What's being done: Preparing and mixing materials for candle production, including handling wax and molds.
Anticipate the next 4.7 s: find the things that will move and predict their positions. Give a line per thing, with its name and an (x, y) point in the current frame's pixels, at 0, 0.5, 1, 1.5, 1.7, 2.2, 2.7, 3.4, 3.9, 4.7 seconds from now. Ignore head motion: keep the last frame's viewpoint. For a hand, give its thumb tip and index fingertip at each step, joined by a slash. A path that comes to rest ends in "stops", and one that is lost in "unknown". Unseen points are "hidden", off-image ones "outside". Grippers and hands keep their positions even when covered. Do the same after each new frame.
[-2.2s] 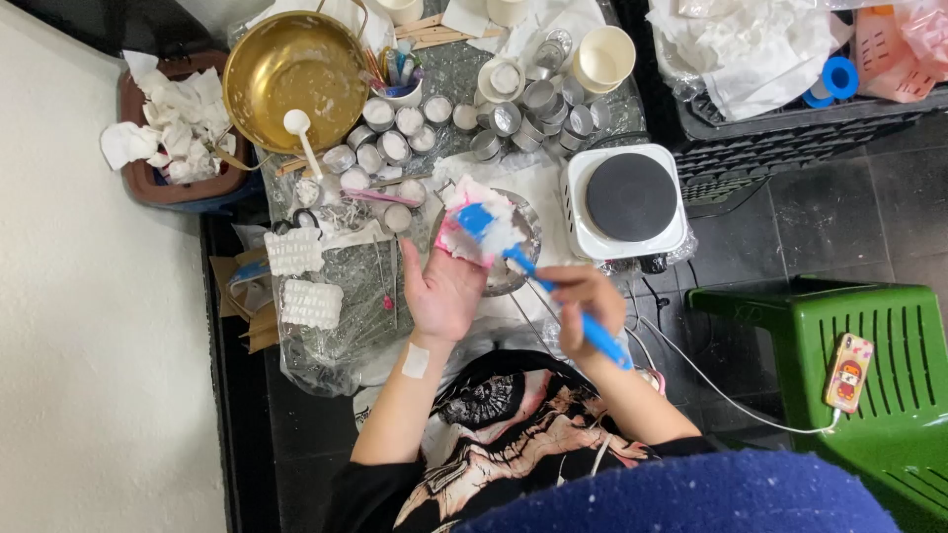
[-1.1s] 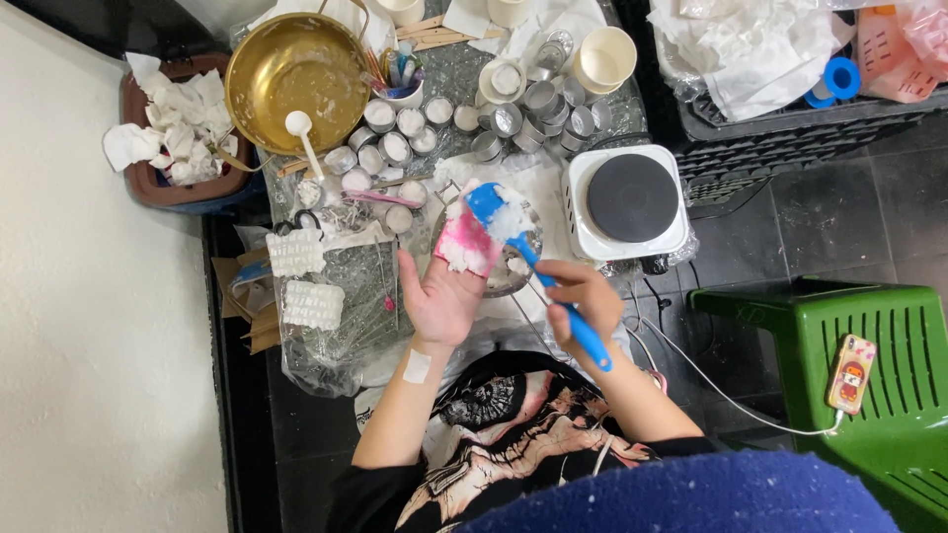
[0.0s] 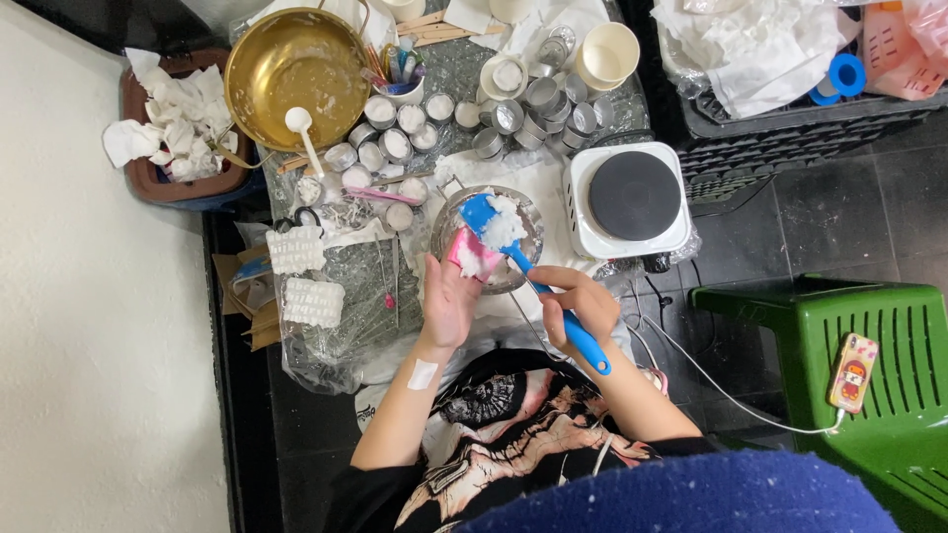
blue silicone spatula: (533, 277) (557, 271) (522, 295) (524, 292) (553, 281) (524, 283) (555, 269) (526, 294) (563, 288) (553, 278)
pink silicone alphabet mold: (477, 246) (476, 239) (480, 226) (475, 228) (473, 232) (471, 233) (474, 234) (483, 226) (490, 238) (477, 239)
left hand: (425, 254)/(476, 223) (411, 246)/(471, 216) (394, 234)/(477, 204) (399, 239)/(476, 210) (397, 248)/(467, 217) (391, 250)/(462, 218) (399, 241)/(470, 207) (403, 238)/(487, 209) (416, 250)/(484, 225) (437, 246)/(469, 224)
right hand: (548, 291)/(553, 299) (588, 285)/(582, 292) (536, 316)/(525, 315) (540, 301)/(528, 312) (572, 290)/(555, 299) (536, 301)/(526, 305) (580, 289)/(558, 288) (541, 322)/(522, 316) (597, 306)/(562, 306) (587, 292)/(556, 299)

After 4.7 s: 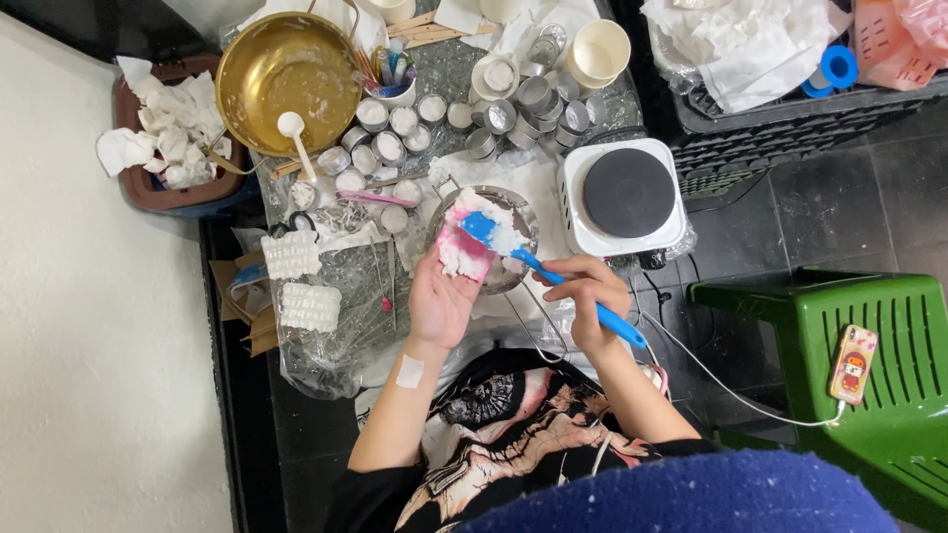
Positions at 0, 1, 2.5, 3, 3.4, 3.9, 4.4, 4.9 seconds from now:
blue silicone spatula: (548, 274) (576, 272) (533, 274) (519, 281) (521, 284) (519, 286) (523, 286) (534, 290)
left hand: (431, 245)/(463, 222) (419, 235)/(462, 219) (410, 224)/(466, 190) (415, 225)/(459, 203) (459, 231)/(465, 213) (463, 227)/(470, 212) (464, 228)/(465, 212) (458, 226)/(462, 209)
right hand: (582, 287)/(551, 295) (634, 276)/(585, 290) (550, 301)/(532, 294) (533, 297)/(521, 301) (536, 309)/(521, 308) (532, 309)/(520, 308) (538, 310)/(524, 308) (552, 320)/(533, 313)

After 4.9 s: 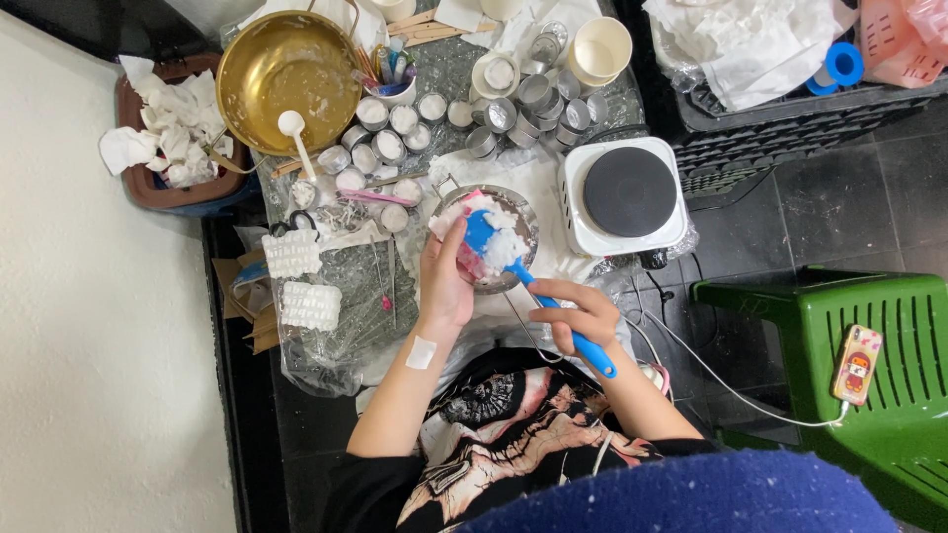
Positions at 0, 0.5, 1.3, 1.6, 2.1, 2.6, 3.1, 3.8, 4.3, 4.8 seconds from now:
blue silicone spatula: (536, 289) (581, 261) (540, 279) (536, 288) (573, 287) (584, 283) (588, 279) (591, 279) (592, 277) (590, 257)
left hand: (460, 225)/(464, 208) (432, 219)/(457, 206) (445, 226)/(465, 211) (459, 223)/(467, 215) (464, 214)/(465, 209) (473, 222)/(472, 214) (474, 230)/(472, 216) (475, 233)/(471, 218) (463, 228)/(463, 212) (441, 226)/(462, 215)
right hand: (554, 319)/(535, 313) (644, 290)/(595, 285) (569, 303)/(543, 304) (564, 300)/(542, 312) (627, 307)/(582, 308) (640, 297)/(590, 301) (644, 288)/(595, 296) (647, 281)/(597, 295) (647, 279)/(597, 293) (659, 264)/(605, 276)

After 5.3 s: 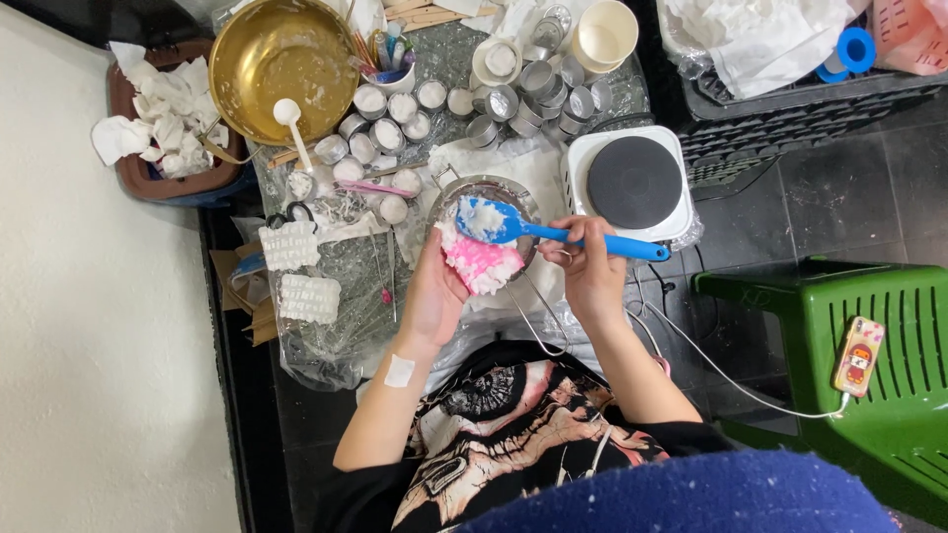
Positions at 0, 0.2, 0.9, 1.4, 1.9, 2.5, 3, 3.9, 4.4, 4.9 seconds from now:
blue silicone spatula: (560, 234) (557, 234) (587, 228) (579, 261) (570, 267) (570, 265) (572, 261) stops
pink silicone alphabet mold: (478, 253) (476, 256) (464, 244) (461, 245) (460, 250) (462, 251) (458, 238) stops
left hand: (431, 230)/(466, 217) (439, 237)/(460, 225) (449, 240)/(455, 219) (459, 244)/(453, 221) (468, 244)/(458, 221) (470, 247)/(465, 230) (462, 237)/(449, 212) (461, 235)/(452, 217) (464, 231)/(455, 216) (456, 230)/(451, 212)
right hand: (597, 224)/(576, 237) (591, 224)/(571, 237) (630, 222)/(608, 232) (608, 265)/(580, 272) (591, 278)/(570, 279) (595, 276)/(573, 275) (596, 271)/(576, 272) stops

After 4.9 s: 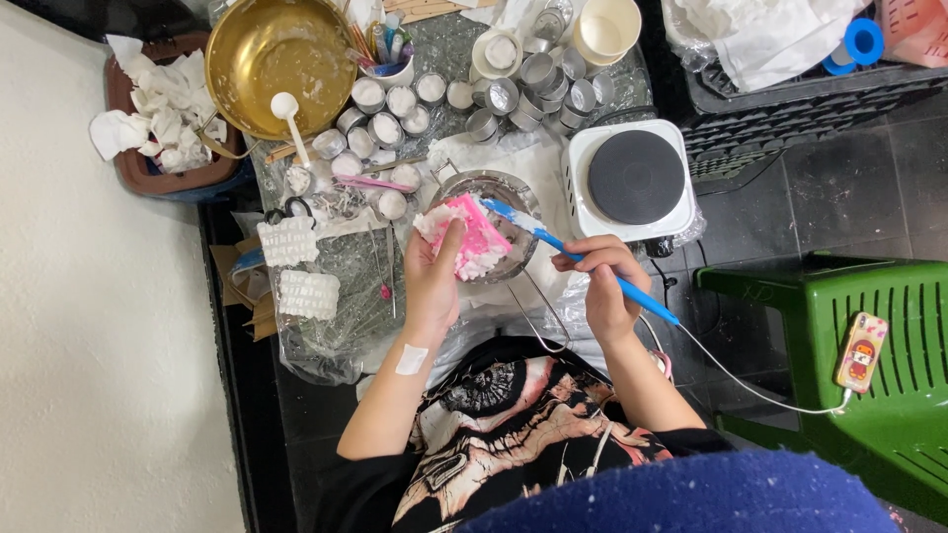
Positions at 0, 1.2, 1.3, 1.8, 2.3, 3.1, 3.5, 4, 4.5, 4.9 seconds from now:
blue silicone spatula: (578, 258) (554, 235) (533, 223) (518, 225) (520, 219) (528, 202) stops
pink silicone alphabet mold: (464, 235) (463, 237) (466, 238) (479, 239) (480, 239) (490, 219) (491, 220) (488, 218) stops
left hand: (456, 226)/(451, 207) (468, 230)/(458, 208) (469, 232)/(459, 209) (474, 240)/(463, 203) (468, 233)/(468, 204) (472, 225)/(474, 206) (477, 229)/(474, 204) (462, 216)/(467, 201) (456, 219)/(445, 214) (464, 233)/(462, 231)
right hand: (602, 264)/(582, 265) (551, 227)/(537, 224) (527, 221)/(520, 211) (497, 222)/(496, 209) (500, 218)/(497, 212) (490, 220)/(493, 202) (492, 211)/(496, 201) (495, 210)/(495, 198) (509, 189)/(496, 180) (503, 206)/(501, 197)

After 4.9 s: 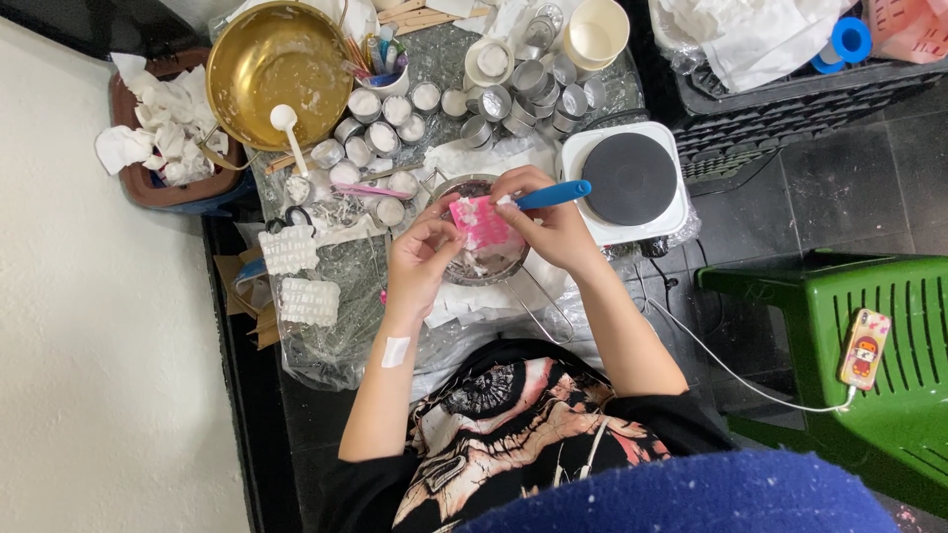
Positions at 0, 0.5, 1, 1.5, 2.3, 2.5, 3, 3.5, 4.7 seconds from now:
blue silicone spatula: (524, 201) (521, 208) (523, 202) (521, 206) (525, 205) (525, 205) (529, 203) (542, 190) (524, 210)
pink silicone alphabet mold: (480, 222) (477, 222) (483, 224) (484, 227) (482, 226) (482, 226) (487, 223) (490, 213) (457, 206)
left hand: (462, 238)/(459, 236) (468, 240)/(459, 238) (458, 230)/(443, 204) (457, 220)/(459, 205) (448, 218)/(456, 204) (449, 220)/(454, 205) (458, 224)/(449, 205) (454, 229)/(452, 204) (422, 221)/(434, 197)
right hand: (499, 210)/(497, 201) (490, 229)/(505, 218) (500, 207)/(491, 201) (500, 212)/(489, 205) (502, 208)/(492, 204) (504, 207)/(493, 205) (507, 205)/(497, 202) (517, 189)/(507, 185) (499, 220)/(504, 187)

